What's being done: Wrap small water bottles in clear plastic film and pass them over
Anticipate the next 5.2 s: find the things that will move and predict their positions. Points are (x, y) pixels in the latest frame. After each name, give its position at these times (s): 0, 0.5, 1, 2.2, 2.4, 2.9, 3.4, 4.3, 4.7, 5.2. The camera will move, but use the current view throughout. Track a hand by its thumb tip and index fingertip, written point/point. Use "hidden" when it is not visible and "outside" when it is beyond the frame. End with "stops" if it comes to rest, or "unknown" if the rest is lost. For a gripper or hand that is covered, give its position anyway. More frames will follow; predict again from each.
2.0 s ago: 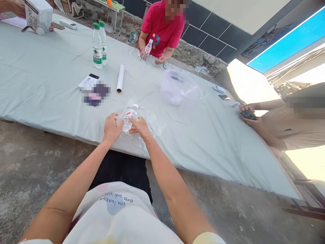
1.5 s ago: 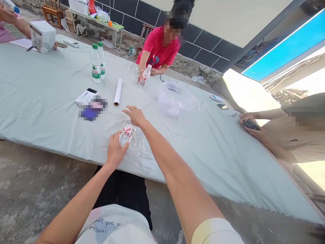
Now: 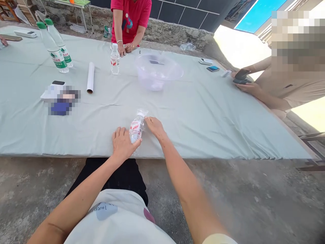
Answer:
small water bottle with red and white label: (136, 128) (121, 129) (104, 131) (110, 89) (125, 72) (132, 65) (127, 46) stops
small water bottle with red and white label: (115, 60) (115, 60) (115, 60) (115, 60) (115, 60) (115, 60) (114, 60) (113, 98) (109, 97) (107, 93)
piece of clear plastic film: (138, 126) (123, 126) (103, 126) (107, 86) (123, 71) (131, 65) (127, 46) stops
piece of clear plastic film: hidden hidden hidden hidden hidden hidden hidden hidden (154, 76) (154, 54)
left hand: (139, 139)/(133, 136) (117, 132)/(120, 129) (94, 139)/(98, 129) unknown
right hand: (146, 119)/(145, 126) (135, 115)/(130, 119) (115, 113)/(118, 112) (106, 83)/(102, 75) (118, 60)/(119, 54) (127, 57)/(130, 49) (115, 52)/(113, 40) (111, 71)/(112, 69) (152, 72)/(157, 72) (161, 52)/(159, 52)

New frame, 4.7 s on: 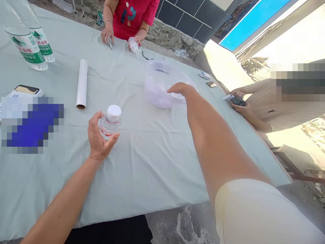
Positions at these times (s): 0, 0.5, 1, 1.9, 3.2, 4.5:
piece of clear plastic film: (165, 91) (186, 73) (147, 181) (121, 177) (120, 180) (108, 172)
left hand: (119, 132)/(103, 113) (115, 139)/(111, 125) (143, 175)/(136, 179) (88, 172)/(86, 183) (111, 181)/(122, 165) (104, 170)/(98, 147)
right hand: (164, 87)/(170, 88) (201, 75)/(192, 71) (156, 163)/(153, 149) (141, 190)/(144, 180) (114, 179)/(112, 163) unknown

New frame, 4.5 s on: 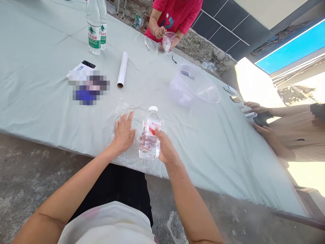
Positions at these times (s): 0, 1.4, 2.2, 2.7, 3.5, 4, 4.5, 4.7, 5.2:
small water bottle with red and white label: hidden (136, 130) (172, 141) (154, 129) (167, 144) (175, 135) (153, 98) (159, 73) (162, 63)
piece of clear plastic film: (136, 132) (147, 144) (160, 146) (146, 133) (161, 143) (173, 137) (153, 101) (159, 74) (162, 64)
left hand: (133, 130)/(133, 112) (134, 146)/(140, 137) (169, 165)/(172, 155) (142, 147)/(146, 131) (160, 160)/(166, 149) (153, 139)/(161, 130) (138, 93)/(144, 96) (141, 96)/(144, 97) (144, 99)/(146, 100)

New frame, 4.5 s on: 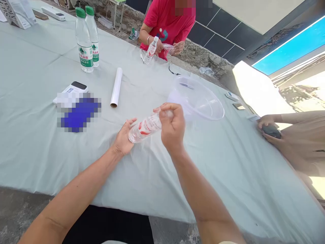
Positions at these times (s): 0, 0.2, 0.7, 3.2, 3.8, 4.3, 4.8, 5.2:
small water bottle with red and white label: (151, 51) (151, 51) (151, 51) (151, 51) (151, 51) (144, 64) (143, 73) (127, 108)
small water bottle with red and white label: (148, 126) (154, 93) (158, 78) (187, 51) stops
piece of clear plastic film: (148, 126) (154, 93) (158, 78) (187, 51) stops
piece of clear plastic film: hidden hidden hidden (189, 91) (189, 91) (195, 89) (241, 133) (180, 153)
left hand: (131, 118)/(138, 120) (135, 121)/(138, 119) (138, 123)/(141, 123) unknown
right hand: (162, 108)/(162, 108) (165, 72)/(164, 73) (157, 69)/(162, 60) unknown

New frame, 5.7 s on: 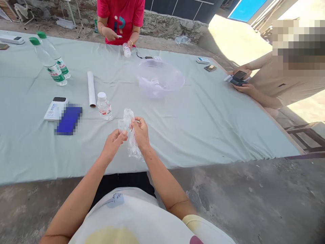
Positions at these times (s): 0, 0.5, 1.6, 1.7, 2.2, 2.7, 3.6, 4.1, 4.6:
small water bottle with red and white label: (104, 107) (104, 107) (104, 107) (104, 107) (104, 107) (104, 107) (104, 107) (104, 107) (104, 118)
piece of clear plastic film: (130, 133) (121, 134) (127, 135) (131, 133) (131, 134) (128, 139) (128, 141) (126, 141) (119, 140)
left hand: (127, 133)/(125, 137) (113, 130)/(116, 133) (130, 132)/(127, 137) (127, 128)/(124, 134) (114, 127)/(112, 131) (108, 130)/(104, 135) (122, 157)/(121, 141) (121, 155)/(110, 135) (121, 157)/(111, 135)
right hand: (131, 119)/(132, 121) (126, 132)/(124, 127) (131, 130)/(132, 131) (136, 129)/(138, 130) (150, 122)/(146, 123) (144, 126)/(144, 125) (141, 115)/(142, 114) (141, 139)/(141, 131) unknown

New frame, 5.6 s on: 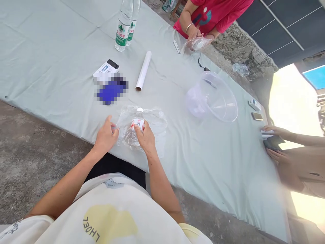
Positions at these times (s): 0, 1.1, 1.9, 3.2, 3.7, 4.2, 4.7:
small water bottle with red and white label: (136, 127) (132, 122) (138, 125) (147, 133) (152, 135) (158, 139) (174, 137)
piece of clear plastic film: (142, 129) (144, 130) (149, 133) (151, 136) (155, 132) (159, 139) (175, 137)
left hand: (117, 129)/(112, 116) (131, 134)/(125, 128) (135, 136)/(133, 130) (153, 161)/(156, 154) (161, 174)/(172, 168) (164, 167)/(166, 159) (160, 145)/(159, 128)
right hand: (135, 125)/(139, 123) (141, 108)/(140, 107) (146, 100)/(143, 104) (152, 120)/(159, 127) (167, 123)/(170, 117) (164, 121)/(157, 119) (201, 139)/(199, 135)

